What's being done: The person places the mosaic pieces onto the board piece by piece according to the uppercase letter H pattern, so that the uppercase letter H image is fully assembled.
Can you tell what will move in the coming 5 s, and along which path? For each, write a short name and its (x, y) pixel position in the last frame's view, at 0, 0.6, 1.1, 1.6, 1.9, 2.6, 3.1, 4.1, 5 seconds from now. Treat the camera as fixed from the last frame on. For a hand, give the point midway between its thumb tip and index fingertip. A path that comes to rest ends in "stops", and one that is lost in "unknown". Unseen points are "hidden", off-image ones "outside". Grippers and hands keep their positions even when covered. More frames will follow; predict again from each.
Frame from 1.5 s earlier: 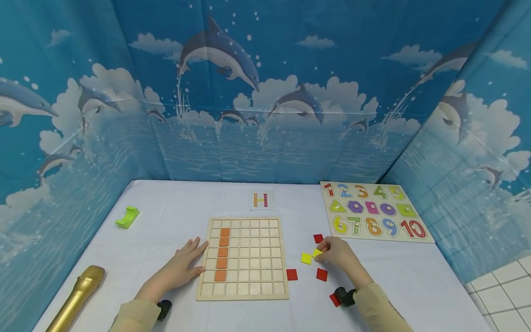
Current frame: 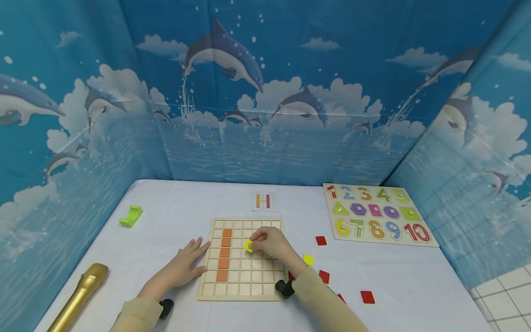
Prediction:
yellow square mosaic tile: (248, 246) (235, 251) stops
right hand: (258, 245) (244, 250) (245, 252) (255, 249) (277, 247) (315, 247) (316, 249) (315, 260) (316, 261)

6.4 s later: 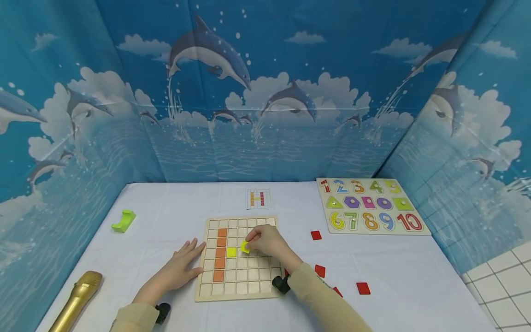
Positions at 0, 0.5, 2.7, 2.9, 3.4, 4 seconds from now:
right hand: (254, 245) (251, 249) (325, 267) stops

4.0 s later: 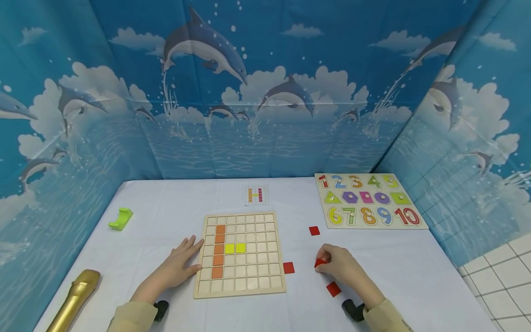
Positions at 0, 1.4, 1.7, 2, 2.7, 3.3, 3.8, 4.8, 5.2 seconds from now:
red square mosaic tile: (320, 263) (253, 222) (249, 224) stops
right hand: (325, 265) (259, 222) (256, 224) (257, 226) (261, 224) (292, 240) (299, 253) (293, 263) (293, 266)

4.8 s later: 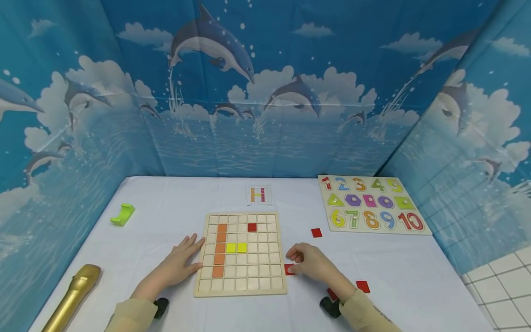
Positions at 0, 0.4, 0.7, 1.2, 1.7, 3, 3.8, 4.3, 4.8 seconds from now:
red square mosaic tile: (290, 269) (289, 269) (290, 269) (291, 268) (288, 258) (253, 236) stops
right hand: (295, 265) (295, 268) (296, 271) (297, 271) (294, 258) (261, 236) (278, 231) (315, 224) (323, 225)

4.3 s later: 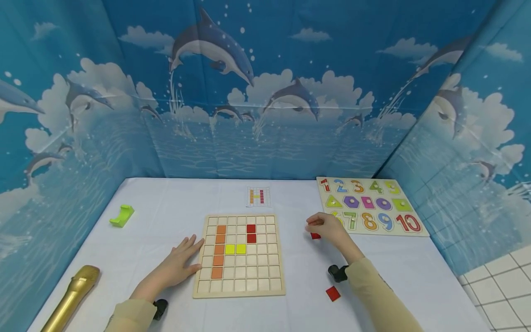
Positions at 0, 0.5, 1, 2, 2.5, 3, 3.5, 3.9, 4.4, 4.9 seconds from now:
red square mosaic tile: (315, 235) (315, 235) (315, 234) (318, 232) (319, 234) (313, 228) (282, 230) (260, 241) (252, 247) (251, 248)
right hand: (314, 225) (322, 226) (321, 228) (320, 235) (321, 237) (316, 230) (286, 230) (266, 239) (259, 247) (259, 248)

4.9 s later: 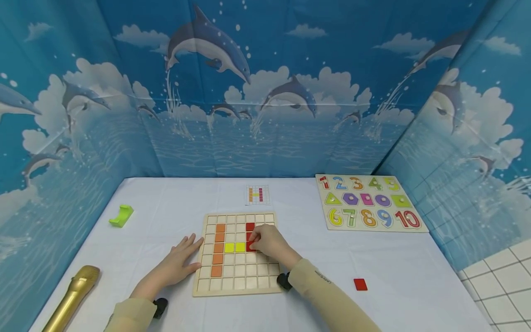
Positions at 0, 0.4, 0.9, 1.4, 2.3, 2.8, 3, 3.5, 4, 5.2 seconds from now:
red square mosaic tile: (331, 290) (331, 290) (331, 290) (331, 290) (331, 290) (330, 288) (330, 287) (330, 286) (333, 282) (320, 276)
right hand: (258, 246) (259, 246) (261, 244) (300, 242) (334, 274) (333, 282) (332, 285) (333, 286) (334, 287) (325, 278)

